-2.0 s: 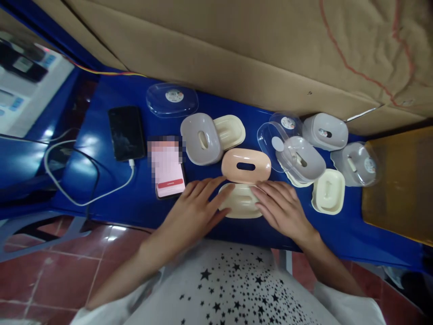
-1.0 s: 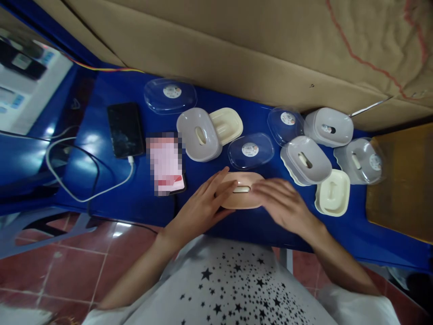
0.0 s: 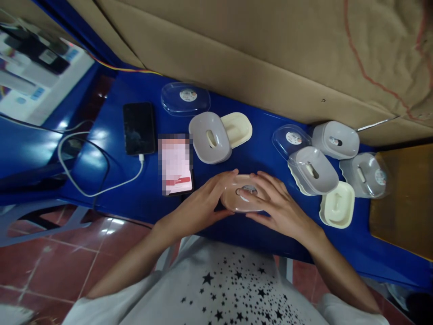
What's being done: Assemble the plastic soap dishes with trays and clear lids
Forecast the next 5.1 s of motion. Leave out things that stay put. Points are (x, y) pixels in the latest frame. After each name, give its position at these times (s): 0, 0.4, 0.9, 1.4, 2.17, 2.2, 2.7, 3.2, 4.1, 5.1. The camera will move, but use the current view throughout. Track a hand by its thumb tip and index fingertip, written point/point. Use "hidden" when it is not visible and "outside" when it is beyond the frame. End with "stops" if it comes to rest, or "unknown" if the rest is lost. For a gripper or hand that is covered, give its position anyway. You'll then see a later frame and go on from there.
peach soap dish body: (242, 193) (244, 195) (257, 185) (276, 167) stops
gray soap dish body: (210, 137) (210, 137) (210, 137) (228, 184) (262, 211) (260, 212) (242, 209) (256, 203) stops
cream soap tray: (235, 129) (235, 129) (235, 129) (235, 129) (235, 210) (234, 212) hidden hidden hidden hidden
clear lid with sticker: (246, 192) (247, 194) (259, 183) (278, 165) stops
clear lid with sticker: (185, 98) (185, 98) (185, 98) (185, 98) (185, 98) (185, 98) (185, 98) (197, 110) (252, 198) (255, 201)
left hand: (232, 210)/(238, 172) (233, 209)/(245, 175) (226, 190)/(239, 164) (235, 196)/(244, 189) (219, 220)/(225, 217) (221, 221)/(228, 215) (225, 218)/(237, 193) (211, 123)/(209, 99) (251, 214)/(261, 192) (256, 218)/(268, 198)
right hand: (251, 210)/(240, 192) (249, 212)/(239, 196) (254, 199)/(254, 178) (244, 209)/(235, 196) (270, 235)/(267, 224) (267, 235)/(261, 224) (255, 226)/(240, 219) (261, 223)/(251, 211) (258, 217)/(273, 198) (269, 219)/(278, 204)

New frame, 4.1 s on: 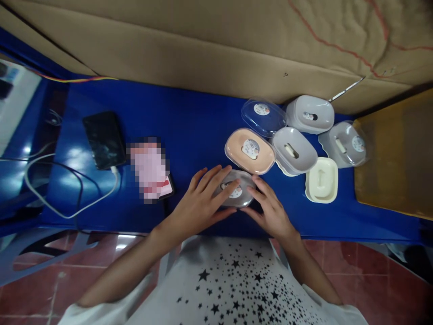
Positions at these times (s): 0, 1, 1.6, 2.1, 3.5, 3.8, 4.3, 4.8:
peach soap dish body: (250, 151) (250, 151) (250, 151) (250, 151) (250, 151) (250, 151) (249, 147) (230, 131)
gray soap dish body: (235, 190) (236, 192) (235, 191) (232, 191) (225, 196) (222, 189) (193, 137) (174, 114)
clear lid with sticker: (250, 149) (250, 149) (250, 149) (250, 149) (250, 149) (250, 149) (249, 144) (230, 128)
clear lid with sticker: (235, 189) (238, 191) (236, 190) (232, 190) (227, 194) (224, 188) (193, 135) (174, 112)
left hand: (235, 205)/(239, 181) (241, 208)/(248, 186) (232, 205)/(242, 187) (234, 208)/(240, 182) (217, 218)/(231, 187) (209, 202)/(227, 186) (196, 159)/(192, 131) (180, 130)/(175, 104)
right hand: (245, 206)/(250, 185) (256, 206)/(255, 190) (253, 204)/(249, 193) (248, 207)/(242, 187) (244, 219)/(239, 191) (244, 205)/(236, 192) (266, 174)/(265, 158) (251, 157)/(247, 137)

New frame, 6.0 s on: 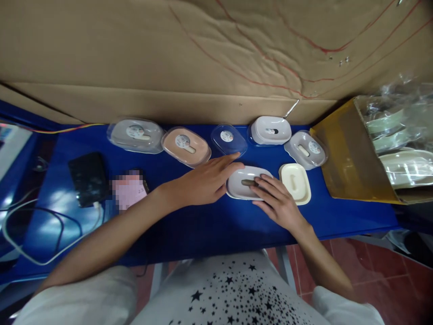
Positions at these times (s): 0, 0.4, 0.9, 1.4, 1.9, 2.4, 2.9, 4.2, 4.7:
gray soap dish body: (249, 182) (264, 170) (226, 207) (219, 197) (209, 187) (206, 192) (222, 146) (217, 143) (217, 143)
gray soap dish body: (271, 130) (271, 130) (271, 130) (271, 130) (271, 130) (271, 130) (271, 130) (224, 190) (223, 191)
clear lid with sticker: (229, 140) (229, 140) (229, 140) (225, 142) (206, 184) (202, 190) (219, 143) (216, 140) (216, 140)
left hand: (223, 182)/(244, 168) (228, 213)/(233, 207) (213, 223)/(221, 203) (208, 214)/(215, 193) (205, 208)/(200, 167) (203, 209)/(206, 173) (204, 204)/(213, 184) (208, 204)/(213, 176) (208, 205)/(219, 186)
right hand: (256, 202)/(251, 187) (266, 192)/(265, 177) (234, 226)/(227, 216) (230, 168)/(228, 152) (230, 204)/(215, 189) (228, 208)/(209, 200) (236, 166)/(232, 140) (229, 208)/(212, 200) (226, 210)/(213, 207)

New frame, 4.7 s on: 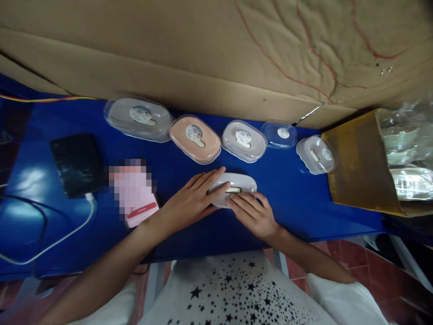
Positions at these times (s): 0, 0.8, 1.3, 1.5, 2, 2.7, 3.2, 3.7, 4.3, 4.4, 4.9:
gray soap dish body: (233, 190) (233, 191) (232, 195) (234, 195) (264, 188) (280, 154) (280, 154) (272, 167) (278, 157) (278, 156) (279, 143)
gray soap dish body: (315, 154) (315, 154) (315, 154) (315, 154) (315, 154) (319, 171) (317, 167) stops
clear lid with sticker: (279, 135) (257, 196) (235, 194) (236, 195) (266, 188) (286, 130) (283, 135) (274, 165) (279, 154) (279, 154) (280, 142)
clear lid with sticker: (321, 153) (321, 153) (321, 153) (321, 153) (321, 153) (325, 169) (323, 167) stops
left hand: (218, 203)/(233, 185) (220, 209)/(224, 170) (218, 209)/(228, 175) (217, 207)/(228, 177) (217, 207)/(227, 179) (219, 204)/(230, 191) (218, 202)/(228, 190) stops
right hand: (237, 210)/(225, 206) (256, 208)/(258, 188) (236, 214)/(225, 198) (237, 213)/(223, 203) (262, 205)/(262, 189) (307, 182)/(322, 166) (291, 148)/(289, 135) (266, 186)/(279, 159) (272, 174)/(284, 152) (271, 172)/(281, 150) (274, 158)/(280, 139)

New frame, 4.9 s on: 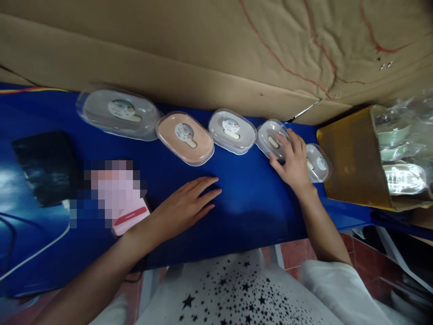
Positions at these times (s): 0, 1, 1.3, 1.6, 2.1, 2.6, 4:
gray soap dish body: (313, 163) (233, 199) (232, 201) (231, 194) (256, 169) (229, 188) (233, 193)
clear lid with sticker: (317, 162) (243, 194) (289, 173) (297, 166) (297, 166) (297, 166) (235, 192)
left hand: (212, 203)/(221, 192) (219, 216)/(231, 186) (219, 218)/(228, 201) (221, 213)/(227, 192) (214, 212)/(217, 205) (213, 203)/(225, 185) (216, 209)/(226, 179)
right hand: (269, 155)/(275, 136) (246, 212)/(246, 192) (284, 187)/(291, 171) (245, 210)/(237, 193) (262, 191)/(255, 178) (240, 207)/(224, 202) (240, 212)/(239, 193)

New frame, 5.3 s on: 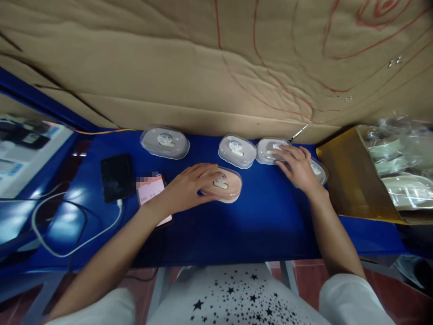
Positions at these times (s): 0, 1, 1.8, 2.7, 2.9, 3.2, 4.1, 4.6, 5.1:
peach soap dish body: (222, 184) (222, 190) (222, 190) (222, 190) (222, 190) (222, 190) (234, 177) stops
gray soap dish body: (237, 152) (237, 152) (236, 151) (248, 154) (248, 156) (245, 156) (242, 150) stops
gray soap dish body: (273, 152) (268, 166) (269, 165) (308, 150) stops
gray soap dish body: (315, 171) (315, 171) (315, 171) (305, 173) (303, 177) (302, 185) (317, 170) (317, 174) (317, 174)
clear lid with sticker: (219, 181) (195, 174) stops
clear lid with sticker: (236, 148) (231, 149) (213, 145) stops
clear lid with sticker: (317, 169) (317, 169) (317, 169) (307, 171) (309, 173) (302, 164) stops
left hand: (217, 194)/(223, 177) (231, 159)/(235, 145) (239, 163)/(243, 161) (252, 160)/(249, 157) (252, 162)/(250, 159) (246, 167)/(253, 163) (229, 191)/(236, 185) (161, 158)/(177, 141) (166, 150)/(169, 141)
right hand: (276, 163)/(273, 152) (263, 177)/(256, 169) (269, 175)/(263, 164) (299, 179)/(303, 162) (303, 176)/(303, 162) (307, 178)/(305, 172) (315, 187)/(311, 173) (312, 193)/(307, 177) (293, 197)/(288, 186)

